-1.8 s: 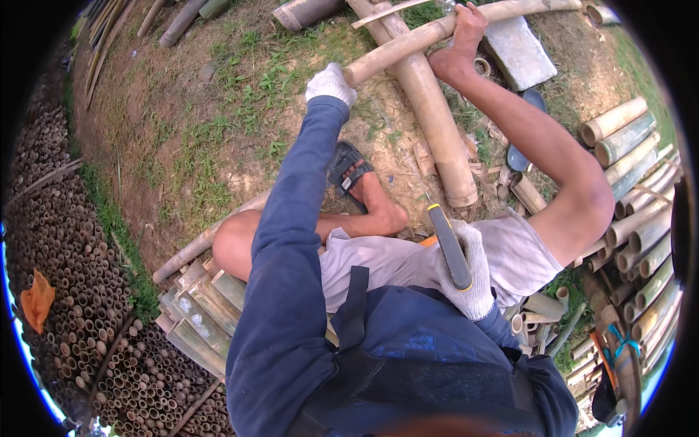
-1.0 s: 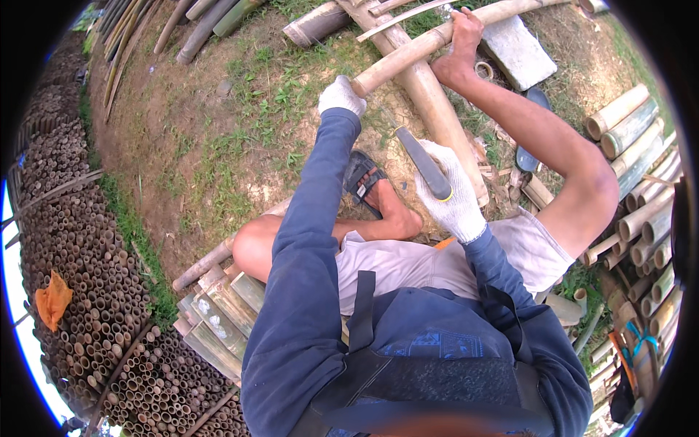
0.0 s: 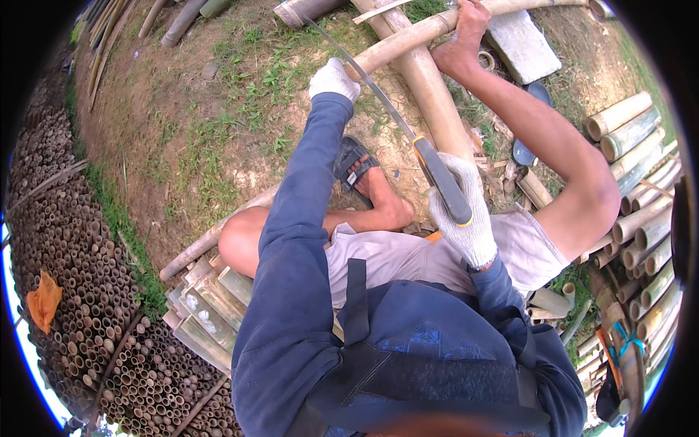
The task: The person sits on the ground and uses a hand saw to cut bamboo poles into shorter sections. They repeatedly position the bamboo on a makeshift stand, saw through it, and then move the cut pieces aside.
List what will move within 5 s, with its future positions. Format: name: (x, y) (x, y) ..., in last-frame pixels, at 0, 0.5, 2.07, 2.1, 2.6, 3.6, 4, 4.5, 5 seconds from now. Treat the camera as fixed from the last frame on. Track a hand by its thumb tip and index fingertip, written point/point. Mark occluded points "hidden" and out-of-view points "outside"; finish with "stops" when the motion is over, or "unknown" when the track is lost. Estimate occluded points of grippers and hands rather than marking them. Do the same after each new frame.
hand saw with yellow and black handle: (400, 120) (425, 170) (396, 126) (411, 150) (382, 104) (392, 112) (445, 200) (430, 176) (407, 136)
right hand: (433, 193)/(441, 157) (451, 246)/(459, 211) (423, 192)/(431, 158) (436, 215)/(445, 183) (410, 167)/(415, 135) (418, 169)/(425, 136) (469, 267)/(475, 244) (455, 241)/(462, 212) (433, 207)/(442, 173)

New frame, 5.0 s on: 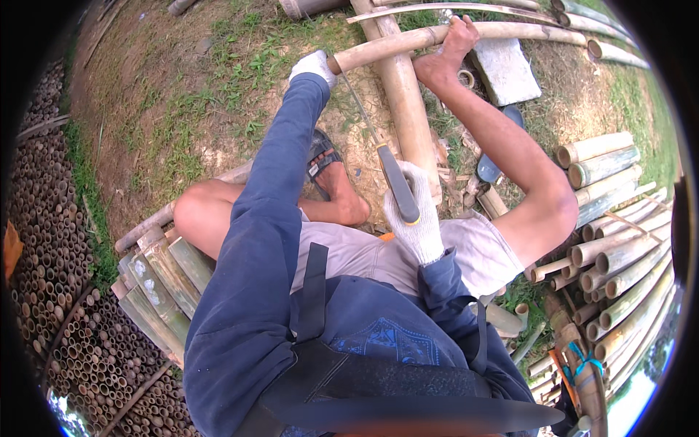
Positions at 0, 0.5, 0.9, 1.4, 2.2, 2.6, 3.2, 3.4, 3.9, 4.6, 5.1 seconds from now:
hand saw with yellow and black handle: (372, 131) (372, 102) (393, 139) (402, 189) (367, 106) (399, 173) (393, 163) (365, 109) (370, 119) (362, 125) (352, 114)
right hand: (389, 202)/(401, 170) (385, 166)/(394, 139) (406, 210)/(416, 182) (415, 261)/(427, 233) (384, 161)/(391, 134) (415, 244)/(426, 214) (409, 226)/(418, 199) (384, 171)/(392, 145) (389, 176)/(399, 148) (388, 187)/(398, 159) (373, 165)/(379, 139)

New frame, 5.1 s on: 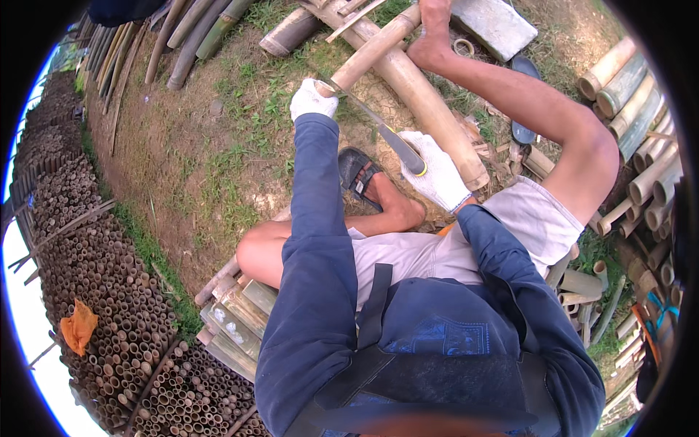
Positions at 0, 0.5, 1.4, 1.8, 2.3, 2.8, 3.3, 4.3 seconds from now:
slender tan bamboo pole: (411, 17) (411, 17) (411, 17) outside outside (473, 10) (498, 34) (225, 45)
short bamboo offcut: (323, 90) (322, 101) (408, 145) (447, 171) (581, 311) hidden hidden hidden
left hand: (332, 95)/(316, 87) (339, 106)/(317, 91) (405, 159)/(409, 136) (354, 85)/(341, 69) (348, 74)/(324, 57) (384, 104)/(371, 80) (438, 169)/(431, 138) (366, 127)/(338, 128)
right hand: (406, 167)/(402, 140) (423, 191)/(417, 177) (427, 137)/(444, 130) (451, 177)/(441, 140) (581, 301)/(589, 317) (505, 178)/(515, 153) (481, 90)/(463, 87) (313, 117)/(302, 82)

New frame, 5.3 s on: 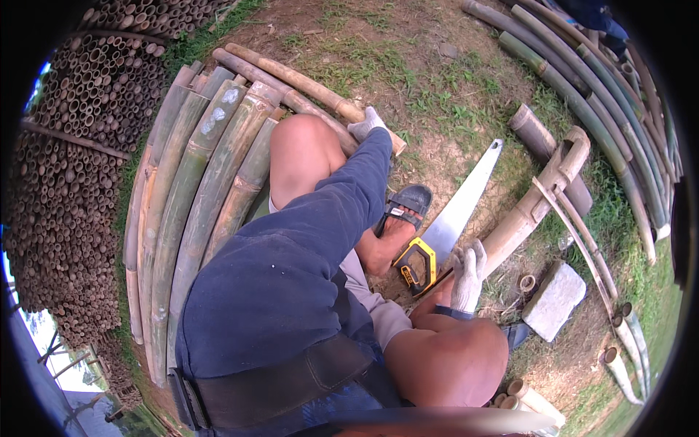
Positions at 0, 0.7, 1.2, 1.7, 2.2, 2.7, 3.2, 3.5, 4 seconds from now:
slender tan bamboo pole: (311, 90) (312, 91) (305, 79) (372, 144) stops
left hand: (369, 109)/(357, 126) (359, 112)/(340, 121) (406, 138)/(394, 124) (441, 175)/(444, 155) (444, 197)/(447, 180) (445, 191)/(448, 178) (439, 191)/(445, 177) (445, 203)/(443, 195) (444, 188)/(446, 179)
right hand: (472, 252)/(477, 242) (465, 273)/(470, 267) (466, 271)/(473, 266) (461, 266)/(466, 261) (466, 269)/(472, 263) (468, 291)/(473, 282) outside outside outside

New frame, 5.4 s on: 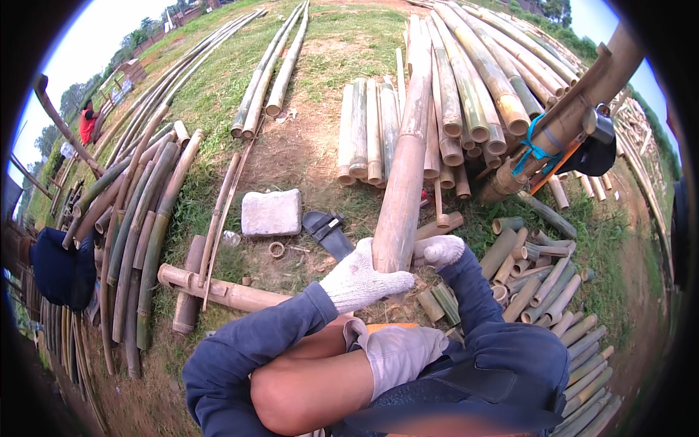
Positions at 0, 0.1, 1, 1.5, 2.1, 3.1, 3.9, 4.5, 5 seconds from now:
thick gray-brown bamboo pole: (413, 131) (407, 139) (275, 122) (201, 182) (204, 302) (258, 278) (254, 273) stops
thin pale bamboo strip: (223, 219) (223, 219) (223, 219) (223, 219) (223, 219) (224, 232) (281, 224) stops
left hand: (413, 280)/(397, 251) (394, 292)/(374, 256) (220, 349)/(185, 309) (155, 341)/(112, 318) (168, 431)/(164, 413) (222, 404)/(230, 416) (215, 388)/(223, 394) stops
right hand: (417, 251)/(386, 254) (432, 185)/(390, 189) (328, 54)/(306, 49) (169, 190)/(179, 116) (246, 244)/(219, 239) (220, 245)/(221, 250) (263, 240)/(267, 238) (261, 226)/(264, 223) (260, 228)/(263, 226)

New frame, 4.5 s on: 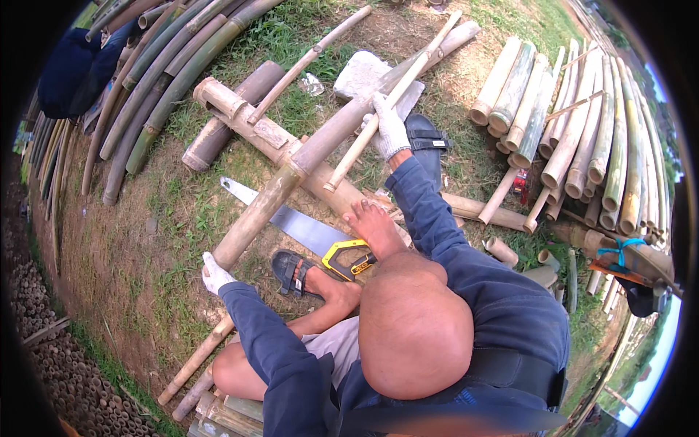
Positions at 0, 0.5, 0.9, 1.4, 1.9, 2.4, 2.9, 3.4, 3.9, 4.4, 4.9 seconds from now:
thick gray-brown bamboo pole: (328, 140) (326, 140) (317, 150) (310, 156) (322, 142) (335, 127) (309, 155) (308, 149) (305, 148) (311, 143) (313, 141)
thin pale bamboo strip: (391, 101) (370, 112) (344, 126) (338, 136) (354, 121) (375, 103) (335, 136) (335, 131) (338, 139) (344, 137) (351, 134)
left hand: (203, 253)/(207, 259) (204, 252)/(209, 260) (206, 249)/(207, 258) (193, 272)/(207, 260) (196, 264)/(207, 262) (194, 262)/(206, 264) (200, 271)/(204, 258) (197, 261)/(202, 253) stops
right hand: (376, 96)/(376, 95) (370, 98)/(372, 96) (342, 116)/(343, 116) (345, 122)/(346, 122) (339, 127)/(344, 138) (333, 130)/(349, 128) (340, 124)/(347, 122) (334, 119)/(344, 116) stops

